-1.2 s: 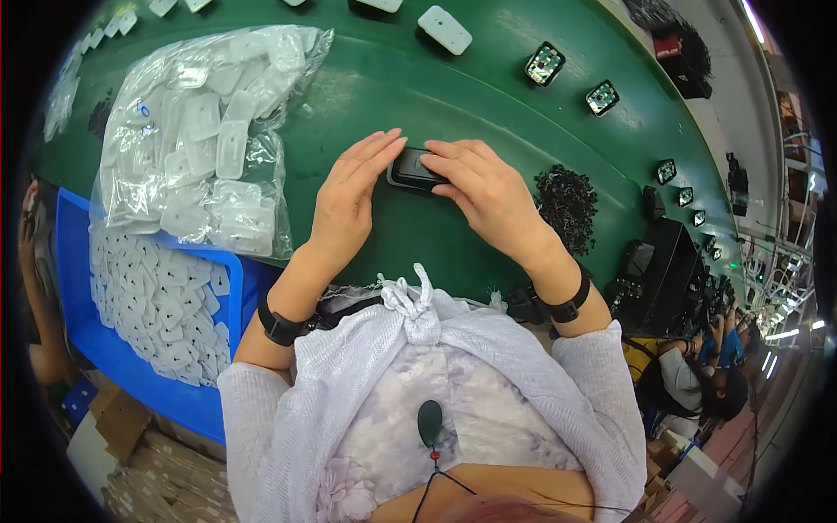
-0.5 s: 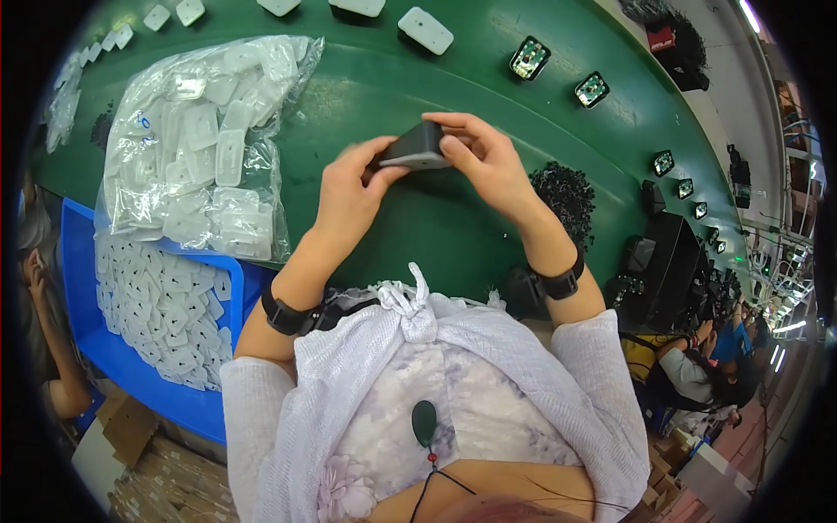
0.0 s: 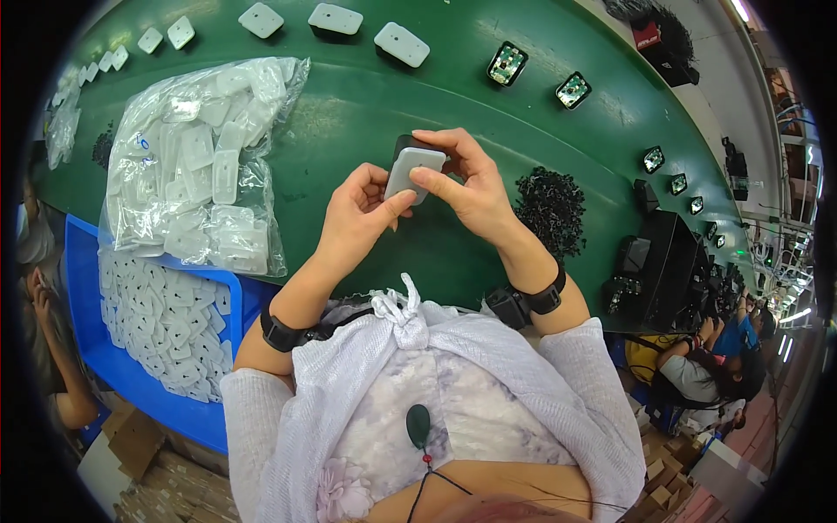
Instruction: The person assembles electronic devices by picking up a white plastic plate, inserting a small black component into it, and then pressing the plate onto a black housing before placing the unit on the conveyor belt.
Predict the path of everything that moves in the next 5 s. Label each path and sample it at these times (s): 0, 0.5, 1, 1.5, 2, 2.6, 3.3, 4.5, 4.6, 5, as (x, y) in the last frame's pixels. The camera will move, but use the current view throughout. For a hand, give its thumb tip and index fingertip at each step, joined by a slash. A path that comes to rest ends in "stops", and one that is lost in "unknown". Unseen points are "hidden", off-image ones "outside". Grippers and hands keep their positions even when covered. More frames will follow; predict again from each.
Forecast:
black housing with white cover: (415, 170) (434, 65) (432, 52) stops
white plastic plate: hidden hidden hidden (209, 180) (373, 183) (424, 186) (430, 208) (425, 182) (428, 187) (402, 170)
small black component: hidden hidden hidden hidden hidden (447, 181) (428, 181) (422, 188) (415, 183) (390, 166)
left hand: (411, 192)/(397, 183) (342, 190)/(336, 170) (237, 177)/(220, 148) (215, 175)/(198, 169) (354, 183)/(355, 174) (409, 187)/(422, 166) (419, 191)/(425, 175) (412, 188)/(410, 194) (413, 193)/(410, 196) (367, 157)/(376, 148)
right hand: (416, 174)/(413, 136) (453, 70)/(449, 49) (459, 40)/(458, 25) (552, 147)/(559, 136) (518, 186)/(522, 178) (454, 184)/(451, 172) (444, 186)/(446, 179) (426, 193)/(445, 172) (424, 203)/(442, 187) (438, 143)/(439, 119)

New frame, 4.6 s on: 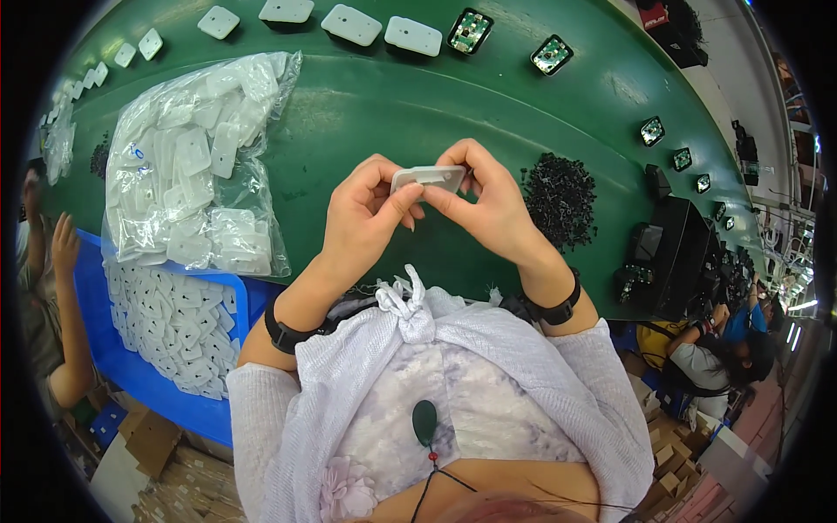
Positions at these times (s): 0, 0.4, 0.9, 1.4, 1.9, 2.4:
white plastic plate: (429, 178) (402, 161) (380, 175) (409, 160) (411, 158) (414, 155)
small black component: (415, 174) (390, 157) (404, 158) (417, 159) hidden hidden
black housing with circuit board: (469, 30) (469, 30) (475, 40) (466, 132) (392, 163) (409, 139)
left hand: (414, 184)/(411, 187) (365, 149)/(374, 139) (375, 162)/(367, 139) (390, 180)/(402, 144) (361, 187)/(390, 148) (395, 167)/(385, 135)
right hand: (425, 194)/(444, 176) (438, 131)/(438, 106) (467, 33)/(478, 19) (489, 152)/(482, 123) (428, 173)/(409, 152) (430, 133)/(418, 114)

